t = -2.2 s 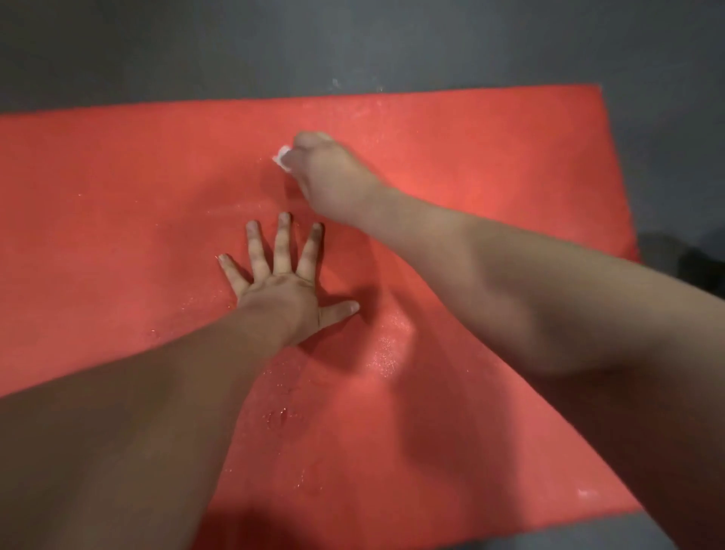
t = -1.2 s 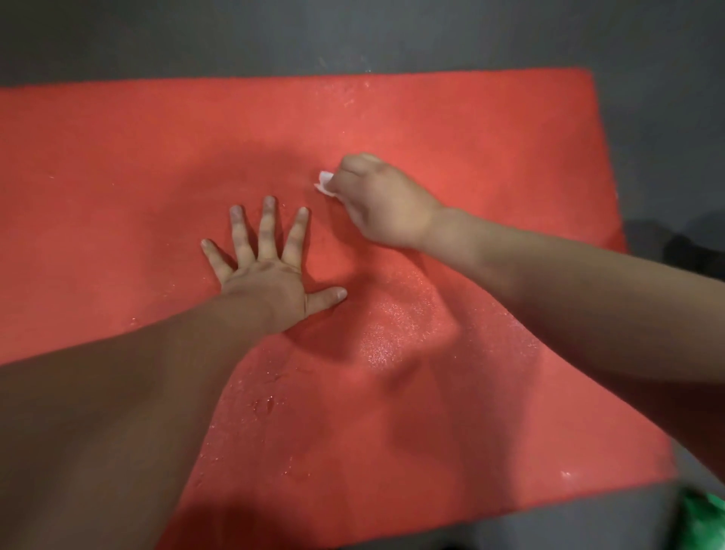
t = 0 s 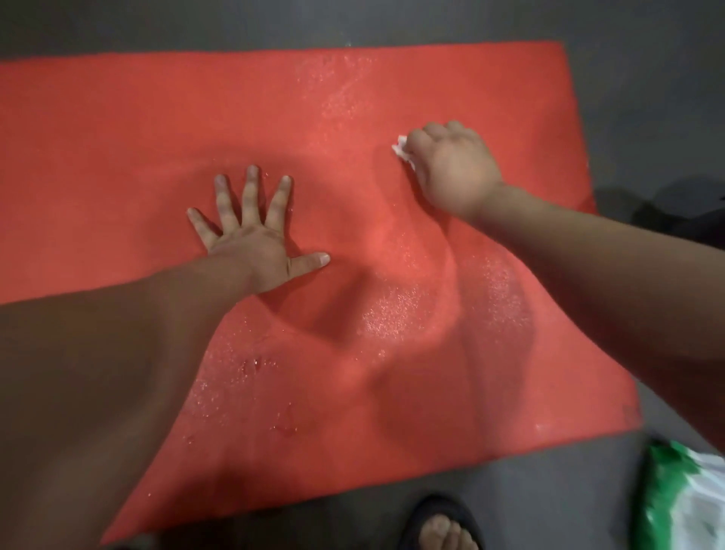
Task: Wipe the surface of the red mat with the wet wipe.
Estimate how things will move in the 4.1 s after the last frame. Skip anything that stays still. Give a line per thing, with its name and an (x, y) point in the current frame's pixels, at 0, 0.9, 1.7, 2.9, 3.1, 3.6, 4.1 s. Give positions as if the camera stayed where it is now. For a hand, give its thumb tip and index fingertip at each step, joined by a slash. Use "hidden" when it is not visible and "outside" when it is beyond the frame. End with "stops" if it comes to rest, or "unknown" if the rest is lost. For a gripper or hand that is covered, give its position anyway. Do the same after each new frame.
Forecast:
white wet wipe: (402, 150) (314, 270) (295, 164) (234, 239) (231, 170) (272, 212) (297, 228)
left hand: (334, 255)/(285, 176) (264, 315)/(201, 253) stops
right hand: (405, 150)/(415, 150) (327, 284)/(328, 275) (306, 172)/(309, 167) (254, 241)/(237, 238) (247, 175)/(240, 171) (290, 217)/(285, 215) (313, 238)/(306, 230)

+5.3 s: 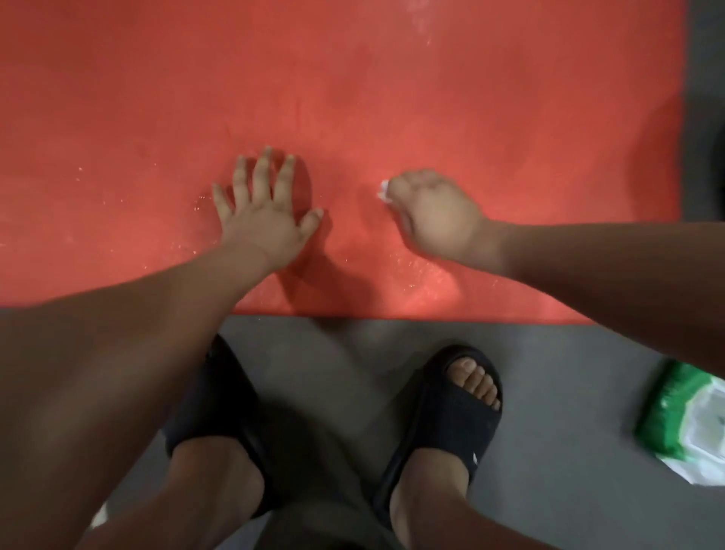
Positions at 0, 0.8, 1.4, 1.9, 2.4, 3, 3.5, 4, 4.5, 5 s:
white wet wipe: (385, 191) (358, 265) (355, 191) (342, 186) (328, 216) (346, 267) (385, 255) (377, 291) (349, 170) (337, 156)
left hand: (319, 208)/(288, 157) (321, 226)/(291, 178) (311, 221)/(289, 177) (298, 221)/(286, 176) (296, 221)/(286, 176) (293, 223)/(286, 176) (291, 221)/(285, 174) (291, 222)/(286, 175) (284, 194)/(272, 155) (258, 125)/(234, 87)
right hand: (396, 202)/(395, 198) (373, 269)/(365, 268) (364, 196)/(361, 189) (353, 189)/(352, 183) (341, 217)/(330, 214) (356, 269)/(349, 268) (391, 260)/(393, 257) (395, 286)/(380, 285) (357, 179)/(360, 179) (351, 161)/(345, 159)

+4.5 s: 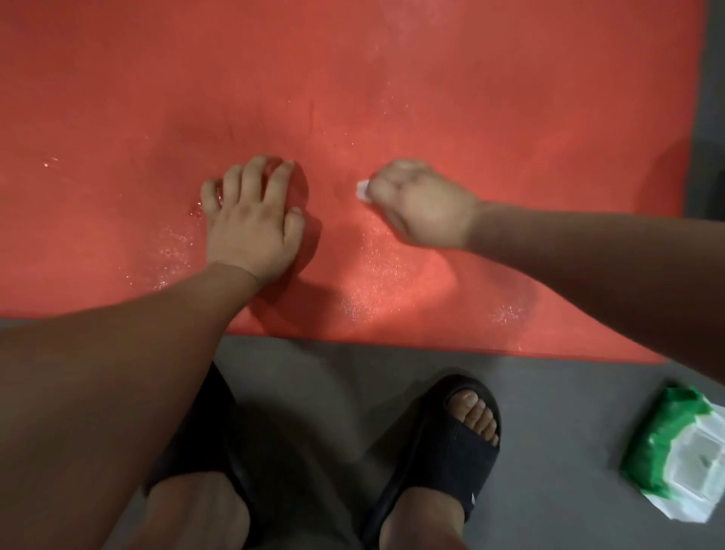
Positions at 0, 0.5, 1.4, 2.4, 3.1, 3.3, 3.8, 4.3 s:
white wet wipe: (364, 191) (351, 173) (315, 165) (304, 120) (301, 68) (297, 101) (309, 71) outside
left hand: (291, 210)/(280, 165) (267, 132)/(242, 87) stops
right hand: (372, 201)/(374, 200) (366, 181)/(359, 176) (334, 171)/(324, 168) (323, 123)/(305, 123) (319, 80)/(298, 71) (314, 114)/(294, 100) (323, 93)/(310, 69) (326, 22)/(327, 10)

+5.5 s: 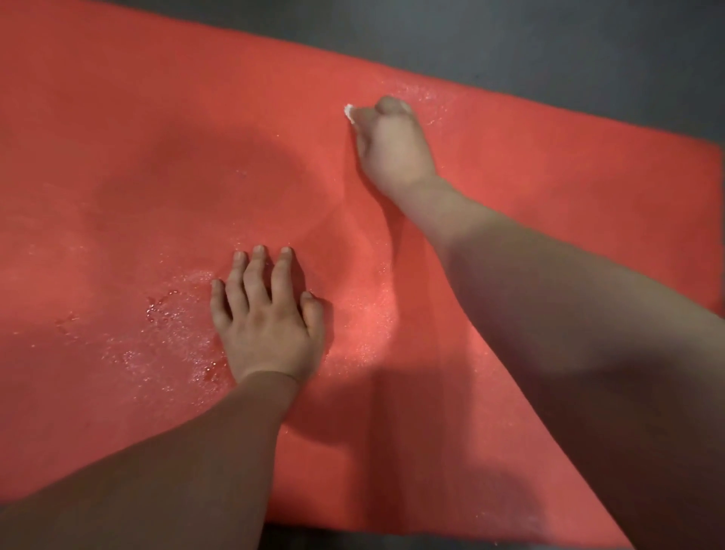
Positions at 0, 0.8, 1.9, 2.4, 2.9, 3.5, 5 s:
white wet wipe: (350, 113) (504, 99) (458, 121) (467, 123) (443, 93) (414, 82) (454, 169)
right hand: (362, 126)/(356, 121) (517, 104)/(515, 111) (470, 105)/(465, 129) (472, 129)/(477, 152) (449, 117)/(441, 100) (429, 89)/(421, 91) (464, 181)/(463, 189)

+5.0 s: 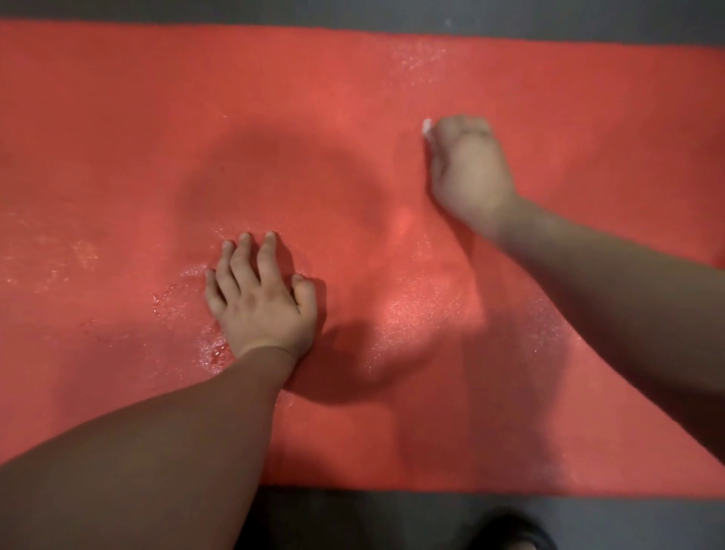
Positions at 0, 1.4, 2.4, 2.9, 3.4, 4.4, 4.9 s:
white wet wipe: (427, 127) (406, 229) (446, 225) (365, 413) (370, 403) (325, 478) (278, 521)
left hand: (293, 280)/(262, 238) (295, 279)/(266, 239) (295, 282)/(267, 240) (289, 292)/(267, 251) (255, 437)/(254, 415) (216, 483)/(219, 507) (194, 508)/(243, 476)
right hand: (437, 138)/(441, 147) (423, 240)/(418, 227) (456, 230)/(467, 238) (381, 438)/(373, 413) (376, 402)/(385, 412) (464, 446)/(458, 485) outside/(374, 492)

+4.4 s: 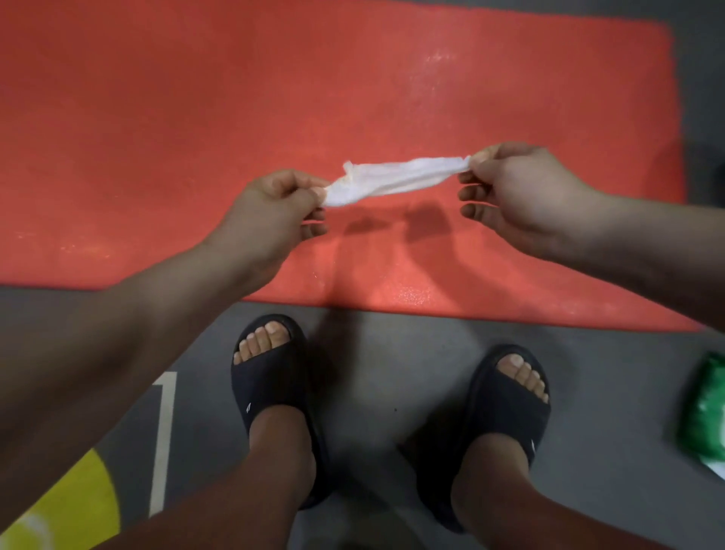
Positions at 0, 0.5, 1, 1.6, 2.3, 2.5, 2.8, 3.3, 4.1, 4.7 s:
white wet wipe: (391, 178) (365, 191) (394, 218) (435, 215) (454, 254) (424, 250) (390, 256) (393, 266) (378, 286) (413, 274)
left hand: (319, 198)/(327, 195) (319, 176)/(346, 165) (336, 241)/(370, 223) (312, 238)/(310, 235) (318, 259)/(320, 229) (313, 261)/(316, 230) (311, 264)/(313, 232) (304, 271)/(311, 235) stops
right hand: (472, 162)/(469, 163) (435, 221)/(418, 193) (424, 213)/(417, 216) (433, 210)/(434, 206) (454, 259)/(455, 249) (428, 257)/(426, 261) (401, 264)/(395, 261) (406, 282)/(398, 273) (384, 300)/(379, 293) (415, 288)/(415, 287)

